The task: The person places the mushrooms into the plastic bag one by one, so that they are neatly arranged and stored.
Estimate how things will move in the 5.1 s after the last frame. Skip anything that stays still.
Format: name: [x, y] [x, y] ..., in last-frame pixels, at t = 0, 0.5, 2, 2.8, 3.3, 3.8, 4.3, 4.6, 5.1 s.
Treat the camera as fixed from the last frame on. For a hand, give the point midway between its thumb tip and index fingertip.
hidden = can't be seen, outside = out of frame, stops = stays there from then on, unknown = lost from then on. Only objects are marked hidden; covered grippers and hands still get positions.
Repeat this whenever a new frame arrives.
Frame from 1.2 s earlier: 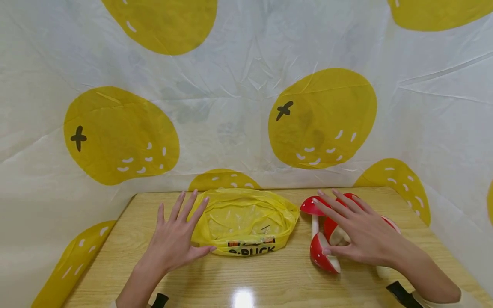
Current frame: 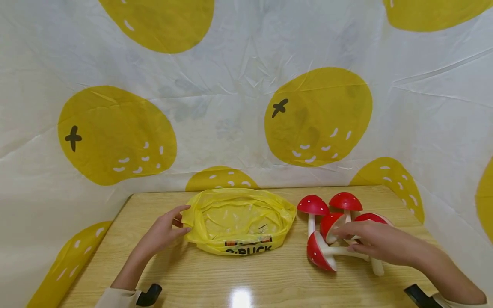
red-capped toy mushroom: [324, 252] [324, 252] [307, 251] [285, 225] [277, 210] [270, 205] [251, 197] [242, 194] [232, 190]
right hand: [345, 249] [346, 261] [325, 264] [305, 238] [293, 225] [281, 219] [261, 210] [251, 206] [238, 201]

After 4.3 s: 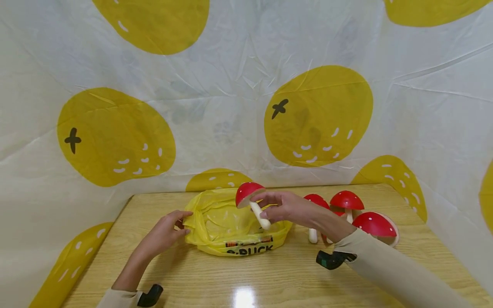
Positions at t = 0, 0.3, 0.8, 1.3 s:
red-capped toy mushroom: [250, 197] [242, 194] [231, 190] [221, 194]
right hand: [261, 210] [251, 206] [239, 201] [226, 207]

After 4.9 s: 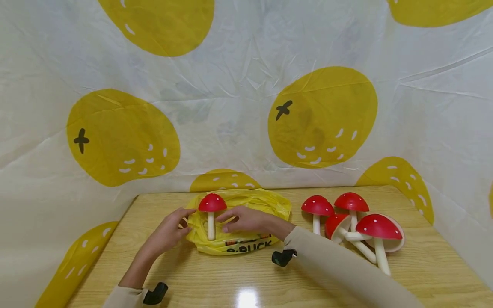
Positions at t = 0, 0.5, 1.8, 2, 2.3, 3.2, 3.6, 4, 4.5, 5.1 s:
right hand: [224, 227] [241, 226] [301, 226] [313, 223] [329, 222] [361, 235] [383, 247] [394, 260] [397, 261] [396, 255]

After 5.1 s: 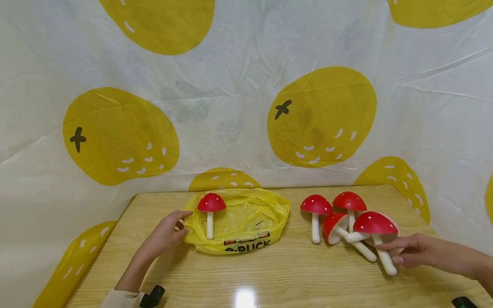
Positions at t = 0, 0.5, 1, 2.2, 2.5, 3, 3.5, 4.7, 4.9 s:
red-capped toy mushroom: [375, 231] [368, 222] [359, 205] [320, 184] [308, 183] [293, 183] [277, 185] [248, 192] [246, 193]
right hand: [394, 254] [388, 242] [378, 230] [332, 204] [318, 203] [301, 205] [283, 204] [252, 207] [249, 207]

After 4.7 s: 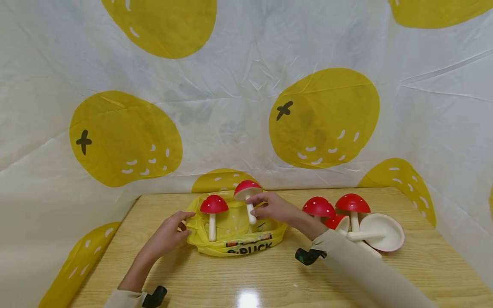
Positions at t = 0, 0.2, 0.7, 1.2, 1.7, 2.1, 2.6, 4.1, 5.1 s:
red-capped toy mushroom: [249, 194] [247, 195] [241, 197] [238, 201] [238, 203] stops
right hand: [254, 209] [250, 209] [243, 214] [239, 218] [239, 222] [238, 222] [242, 225] [314, 222] [357, 223]

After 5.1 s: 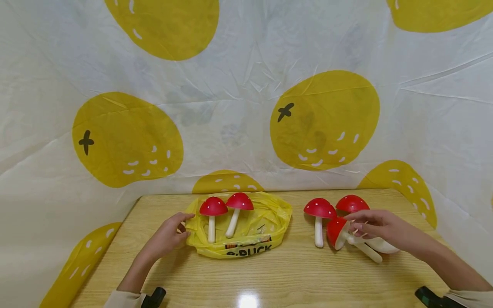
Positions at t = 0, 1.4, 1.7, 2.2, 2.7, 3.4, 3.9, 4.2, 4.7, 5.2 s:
red-capped toy mushroom: [375, 242] [372, 236] [373, 234] [382, 229] [373, 213] [353, 206] [342, 203] [334, 199] [319, 192] [301, 189]
right hand: [357, 224] [379, 238] [382, 237] [389, 232] [386, 221] [369, 214] [354, 207] [344, 204] [330, 201] [312, 198]

